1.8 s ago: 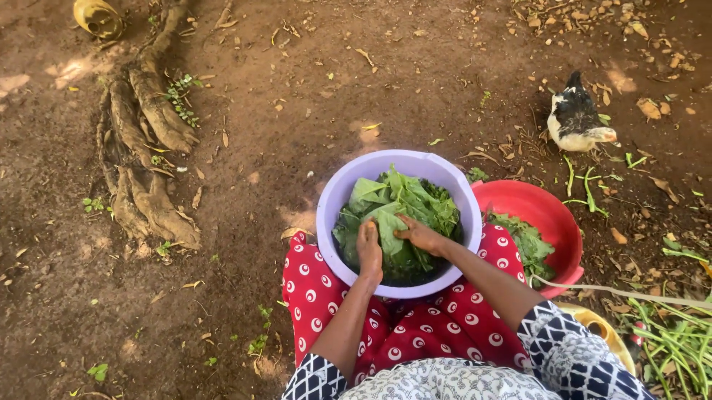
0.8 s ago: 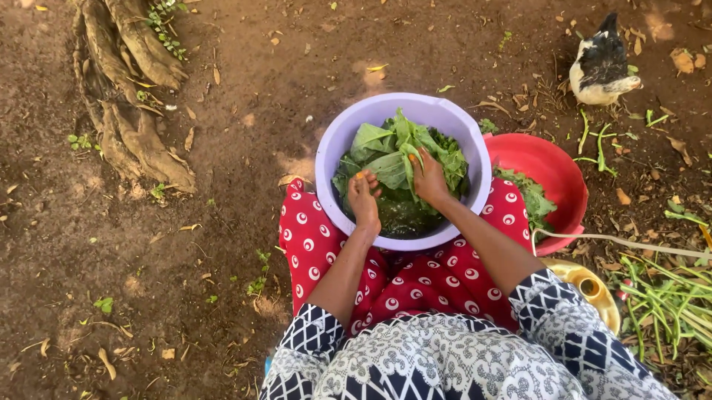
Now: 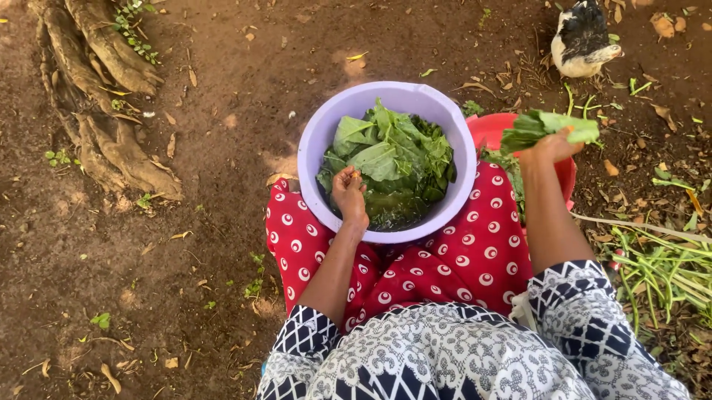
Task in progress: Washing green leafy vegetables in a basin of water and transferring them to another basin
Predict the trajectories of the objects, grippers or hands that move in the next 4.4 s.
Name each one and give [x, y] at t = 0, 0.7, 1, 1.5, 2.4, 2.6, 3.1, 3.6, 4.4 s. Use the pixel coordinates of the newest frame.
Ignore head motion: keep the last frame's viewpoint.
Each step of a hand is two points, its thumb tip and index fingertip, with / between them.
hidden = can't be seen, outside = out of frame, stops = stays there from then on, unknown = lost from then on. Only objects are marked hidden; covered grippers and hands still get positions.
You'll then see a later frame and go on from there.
large green leaf with stalk: [376, 161] [376, 161] [364, 163] [393, 175] [391, 195] [385, 195] [390, 196] [382, 180] [361, 189]
left hand: [356, 177]/[351, 169] [357, 178]/[351, 169] [356, 176]/[345, 167] [355, 163]/[362, 159] [374, 168]/[373, 158] [367, 169]/[364, 159] [369, 168]/[366, 166] [354, 168]/[345, 165] [341, 173]/[333, 165]
right hand: [574, 121]/[577, 141] [386, 153]/[393, 143] [377, 171]/[380, 165] [412, 149]/[402, 143] [391, 153]/[389, 125] [380, 159]/[384, 134] [387, 170]/[382, 148] [405, 154]/[395, 156] [393, 173]/[388, 178]

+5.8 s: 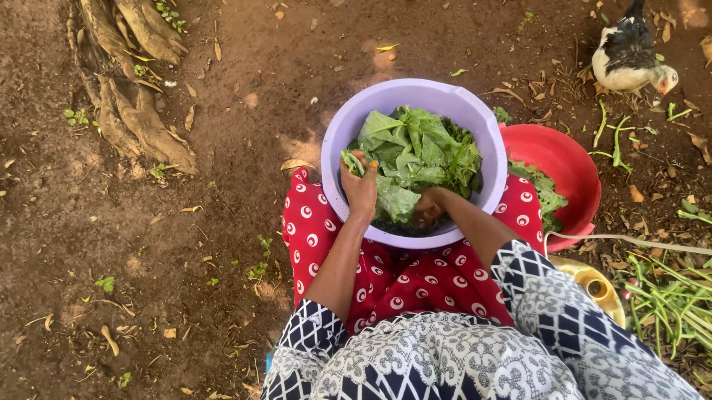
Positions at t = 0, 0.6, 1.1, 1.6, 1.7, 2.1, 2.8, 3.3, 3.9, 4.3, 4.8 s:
large green leaf with stalk: [389, 193] [406, 186] [390, 182] [389, 189] [390, 188] [399, 189] [397, 196] [409, 174] [411, 169] [407, 165] [421, 143]
left hand: [372, 163]/[361, 155] [372, 153]/[363, 150] [367, 146]/[370, 154] [361, 157]/[362, 159] [362, 157]/[364, 158] [379, 158]/[364, 165] [382, 149]/[372, 143] [382, 139]/[384, 135] [392, 137]/[386, 130] [393, 135]/[386, 127] [417, 148]/[418, 140]
right hand: [411, 197]/[415, 207] [382, 145]/[379, 152] [412, 194]/[401, 168] [405, 223]/[411, 222] [401, 222]/[408, 216] [413, 181]/[407, 171] [419, 218]/[418, 220] [408, 128]/[405, 143] [430, 221]/[433, 225] [416, 147]/[418, 163] [404, 142]/[433, 130]

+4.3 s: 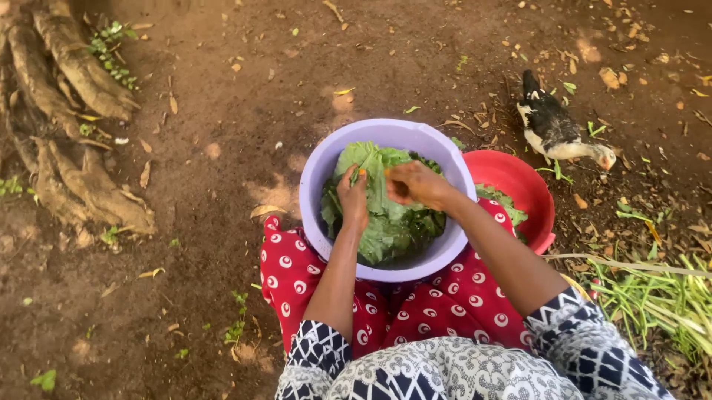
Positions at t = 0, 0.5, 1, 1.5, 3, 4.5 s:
large green leaf with stalk: [380, 194] [390, 173] [408, 164] [404, 176] [494, 138] hidden
left hand: [364, 168]/[356, 161] [386, 178]/[387, 171] [375, 170]/[375, 171] [354, 168]/[360, 170] [362, 188]/[363, 165] [348, 197]/[340, 185]
right hand: [387, 176]/[391, 191] [376, 173]/[400, 160] [418, 150]/[419, 137] [394, 177]/[392, 197] [477, 133]/[483, 123] [383, 240]/[386, 237]

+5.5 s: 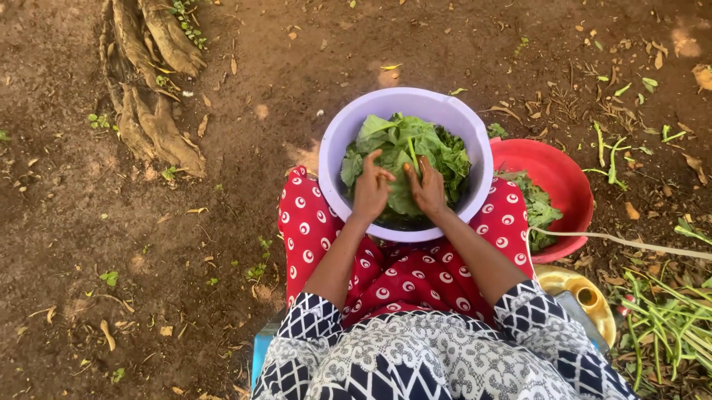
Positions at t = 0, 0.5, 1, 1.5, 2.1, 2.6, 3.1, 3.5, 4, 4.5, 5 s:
green leaf with stalk: [405, 167] [377, 181] [384, 180] [405, 190] [381, 180] [388, 190] [398, 191] [403, 189] [395, 179] [397, 191] [398, 188]
left hand: [382, 179]/[379, 149] [361, 158]/[351, 153] [365, 158]/[357, 155] [381, 162]/[378, 171] [364, 170]/[355, 166] [369, 169]/[365, 162] [386, 172]/[388, 169] [397, 178]/[395, 160] [386, 167]/[362, 149] [388, 165]/[385, 161] [378, 171]/[379, 162]
right hand: [404, 167]/[411, 160] [388, 223]/[378, 213] [397, 217]/[397, 215] [397, 177]/[393, 172] [404, 201]/[407, 203] [383, 165]/[382, 174] [376, 170]/[379, 148] [391, 177]/[391, 156] [393, 168]/[394, 161] [386, 177]/[388, 165] [393, 173]/[391, 162]

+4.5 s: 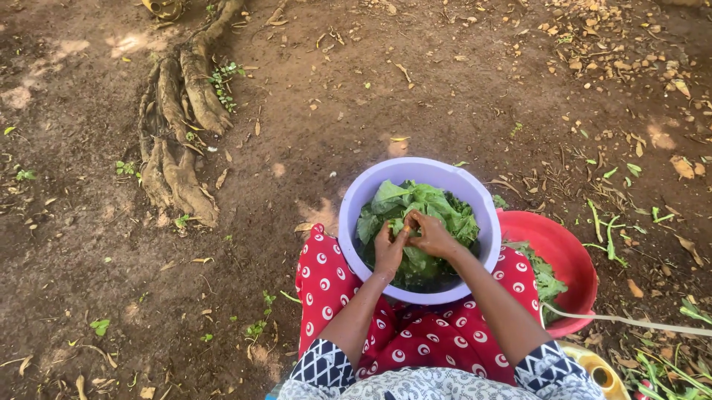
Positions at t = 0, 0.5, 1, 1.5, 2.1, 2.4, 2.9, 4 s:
left hand: [407, 228]/[404, 224] [395, 233]/[396, 224] [383, 223]/[387, 216] [380, 228]/[364, 225] [395, 231]/[394, 222] [389, 230]/[377, 223] [398, 244]/[378, 222] [409, 242]/[394, 216]
right hand: [404, 239]/[406, 228] [412, 236]/[411, 225] [403, 245]/[391, 244] [417, 255]/[418, 262] [390, 215]/[395, 213] [423, 244]/[430, 240] [415, 276]/[415, 278] [394, 229]/[406, 215]

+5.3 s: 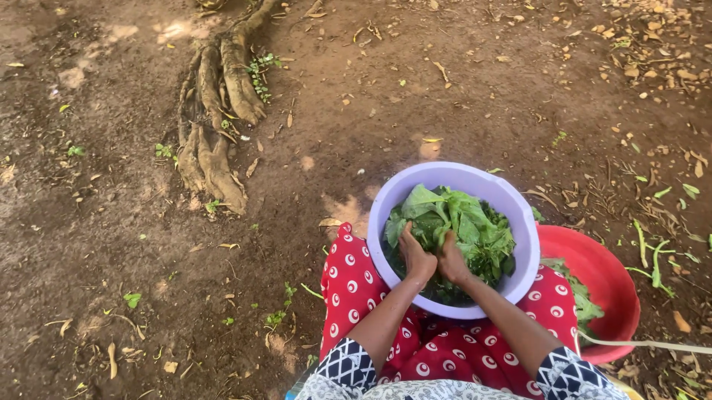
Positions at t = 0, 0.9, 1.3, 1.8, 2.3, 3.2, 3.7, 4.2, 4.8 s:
green leaf with stalk: [431, 233] [432, 241] [500, 208] [590, 274] [563, 266] stops
crinkled green leaf: hidden hidden hidden hidden hidden [441, 256] [439, 253] [441, 242] [456, 238]
left hand: [429, 256]/[410, 223] [401, 227]/[390, 221] [399, 228]/[391, 226] [400, 229]/[394, 228] [398, 230]/[391, 230] [427, 234]/[427, 232] [423, 234]/[416, 224] [415, 227]/[412, 217] [421, 232]/[418, 232]
right hand: [428, 253]/[444, 229] [437, 247]/[442, 232] [507, 210]/[516, 196] [568, 240]/[618, 225] [415, 287]/[415, 284] [457, 240]/[449, 240] [462, 232]/[464, 228] [468, 236]/[465, 227] [467, 226]/[476, 218]

